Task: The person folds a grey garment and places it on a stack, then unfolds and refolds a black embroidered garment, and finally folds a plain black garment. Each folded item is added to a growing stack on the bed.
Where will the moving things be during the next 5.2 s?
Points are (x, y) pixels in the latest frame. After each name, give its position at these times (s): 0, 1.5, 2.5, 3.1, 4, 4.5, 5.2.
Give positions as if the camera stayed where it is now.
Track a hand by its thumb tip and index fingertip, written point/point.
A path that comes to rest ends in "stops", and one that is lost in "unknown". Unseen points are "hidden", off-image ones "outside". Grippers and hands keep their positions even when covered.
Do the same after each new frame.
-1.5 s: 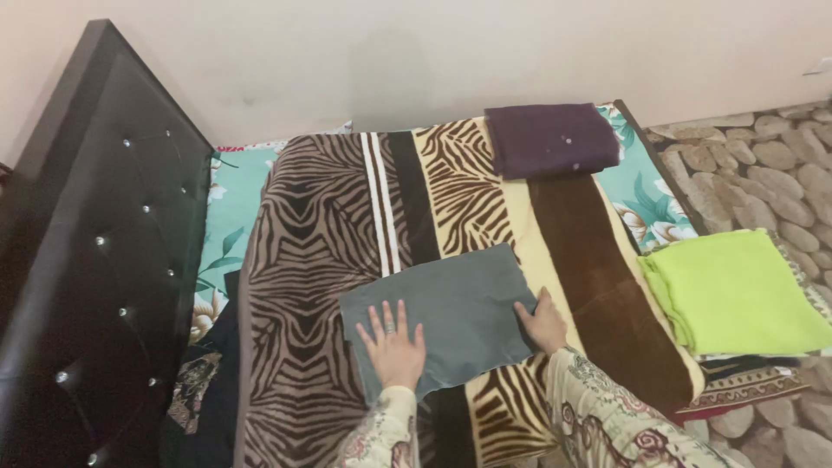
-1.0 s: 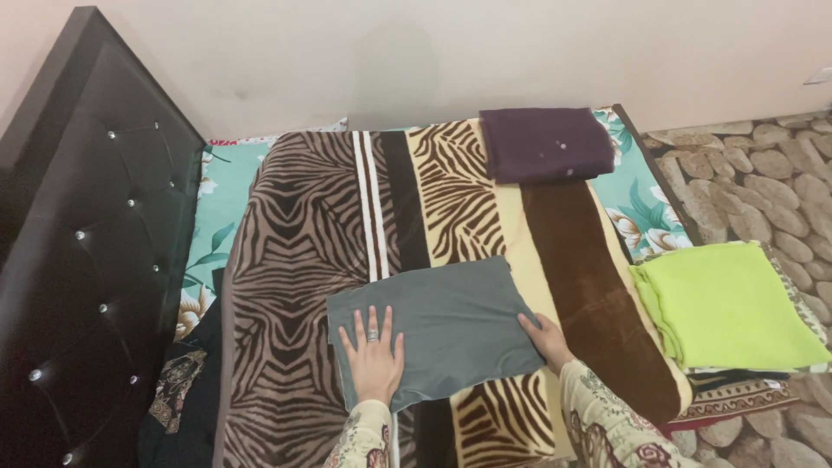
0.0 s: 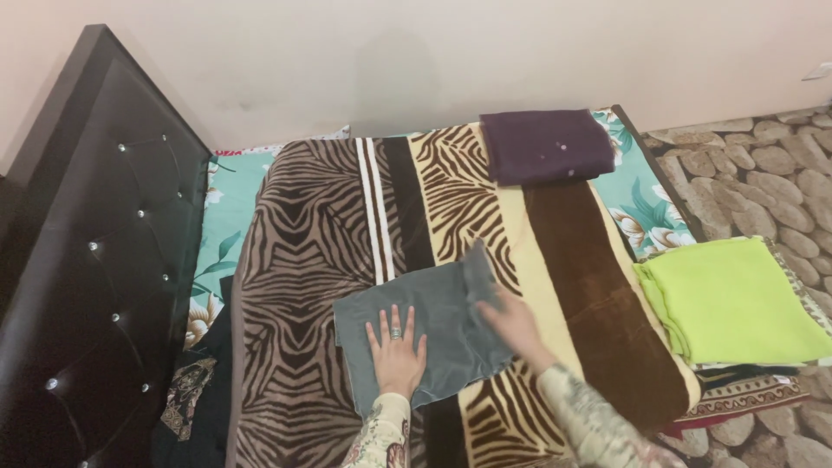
grey garment: (424, 331) (392, 340) (390, 340) (381, 345) (400, 344) (390, 337) (401, 346)
left hand: (426, 336)/(412, 307) (404, 326)/(396, 301) (314, 338)/(334, 330) (305, 331)/(298, 331) (387, 446)/(392, 429) (397, 346)/(372, 323) (339, 315)/(335, 305)
right hand: (477, 303)/(490, 284) (393, 350)/(426, 326) (357, 433)/(348, 386) (448, 345)/(446, 326) (486, 360)/(479, 347) (386, 324)/(377, 302) (393, 280)/(399, 285)

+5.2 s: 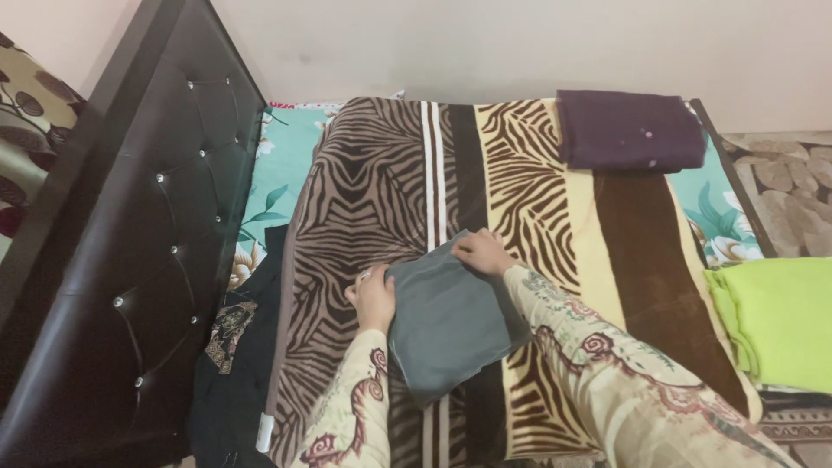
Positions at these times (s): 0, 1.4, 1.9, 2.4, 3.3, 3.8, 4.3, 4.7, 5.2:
grey garment: (452, 319) (437, 312) (440, 306) (447, 317) (456, 315) (454, 315) (459, 315) (454, 310) (452, 305)
left hand: (391, 278)/(388, 269) (375, 273)/(375, 275) (453, 295)/(456, 286) (461, 242)/(468, 244) (462, 220)/(460, 226) (478, 266)/(477, 251) (423, 282)/(418, 264) (397, 308)/(397, 310) (423, 313)/(397, 307)
right hand: (452, 251)/(455, 257) (452, 232)/(461, 228) (479, 222)/(479, 219) (514, 328)/(515, 324) (536, 332)/(534, 331) (531, 332)/(528, 334) (489, 301)/(486, 284) (506, 272)/(511, 277) (500, 270)/(481, 283)

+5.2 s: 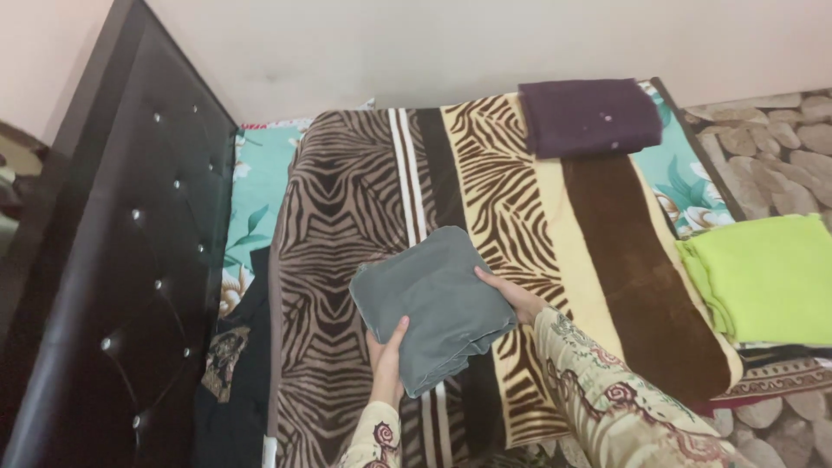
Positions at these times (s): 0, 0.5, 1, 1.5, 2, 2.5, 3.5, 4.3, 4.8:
grey garment: (432, 308) (540, 256) (776, 230) (822, 270) (807, 267) (786, 274) (771, 269) stops
left hand: (405, 319)/(382, 315) (501, 273)/(482, 251) (742, 245)/(715, 239) (803, 272)/(755, 262) (792, 265)/(742, 259) (735, 257)/(698, 236) (547, 243)/(535, 226) (308, 322)/(298, 308) (213, 394)/(208, 377)
right hand: (475, 269)/(460, 283) (603, 228)/(584, 236) outside outside outside outside (676, 214)/(669, 199) (419, 258)/(410, 250) (351, 298)/(341, 295)

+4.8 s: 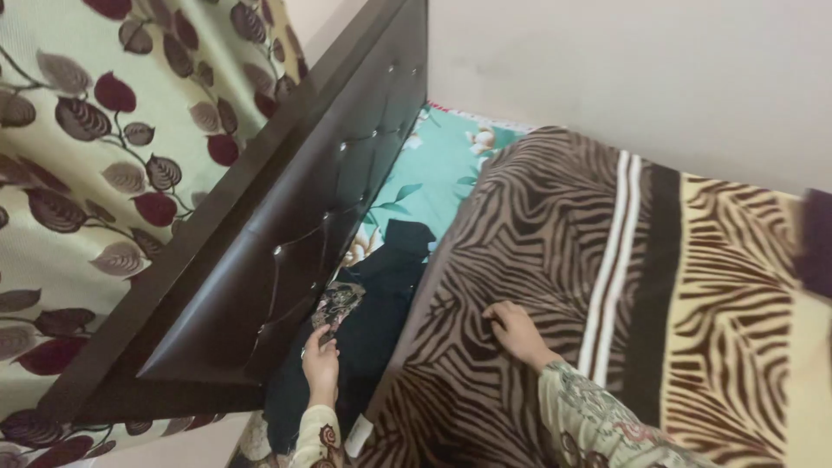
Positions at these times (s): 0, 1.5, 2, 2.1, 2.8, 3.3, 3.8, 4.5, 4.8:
black embroidered garment: (354, 319) (377, 311) (531, 313) (603, 328) outside outside outside (776, 451) (822, 467)
left hand: (327, 345)/(329, 327) (380, 250)/(387, 232) (534, 321)/(509, 290) (619, 371)/(574, 329) outside outside outside (743, 419)/(767, 352) (703, 392)/(697, 363)
right hand: (495, 325)/(485, 315) (385, 316)/(375, 298) (662, 187)/(617, 194) (820, 182)/(742, 179) outside outside outside outside outside

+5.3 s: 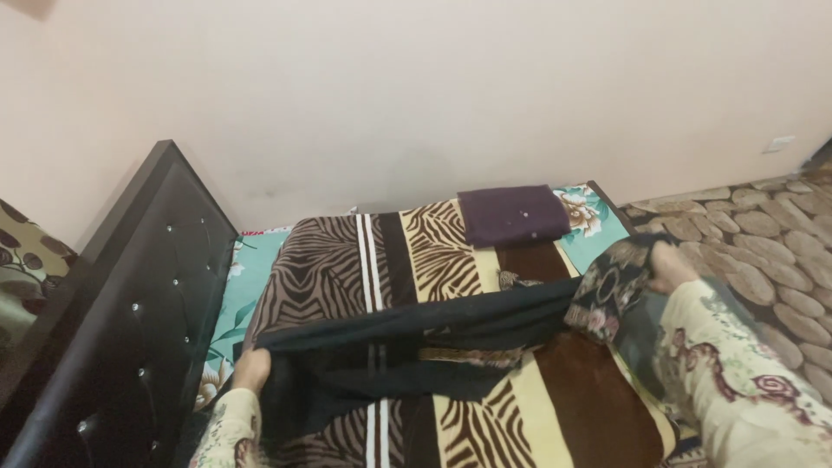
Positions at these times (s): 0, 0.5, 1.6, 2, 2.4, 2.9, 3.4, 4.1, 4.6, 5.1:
black embroidered garment: (429, 348) (418, 165) (419, 316) (416, 321) (419, 323) (408, 316) (405, 322) (393, 330) (407, 317) (393, 311)
left hand: (258, 354)/(259, 360) (191, 190)/(189, 168) (266, 421)/(273, 423) (260, 462)/(257, 454) (274, 459)/(269, 434) (318, 416)/(314, 397) (270, 400)/(264, 395) (234, 400)/(220, 405) (161, 418)/(139, 442) (152, 443)/(127, 439)
right hand: (652, 286)/(649, 251) (687, 40)/(647, 38) (700, 314)/(694, 314) (648, 334)/(673, 330) (526, 315)/(522, 304) (315, 388)/(329, 373) (317, 344)/(334, 336) (174, 412)/(159, 404) (496, 357)/(508, 351) (550, 302)/(547, 307)

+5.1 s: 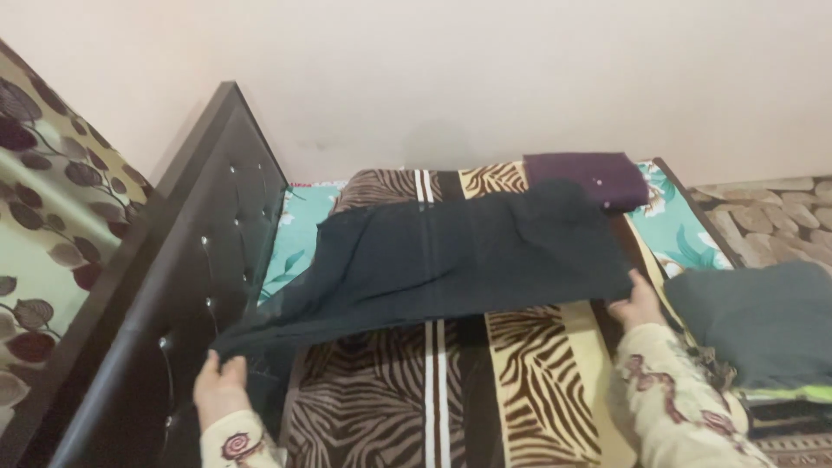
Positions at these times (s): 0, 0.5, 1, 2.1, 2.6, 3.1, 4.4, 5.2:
black embroidered garment: (468, 260) (467, 229) (471, 167) (470, 299) (470, 312) (462, 288) (469, 291) (507, 278)
left hand: (238, 359)/(214, 353) (282, 224)/(241, 203) (160, 149)/(151, 151) (254, 421)/(235, 430) (256, 447)/(235, 453) (257, 377)/(248, 388) (411, 328)/(403, 319) (596, 276)/(610, 300)
right hand: (632, 267)/(627, 273) (684, 172)/(657, 185) (825, 102)/(779, 87) (755, 364)/(784, 360) (768, 377)/(797, 377) (727, 287)/(717, 281) (686, 348)/(708, 316) (684, 258)/(688, 257)

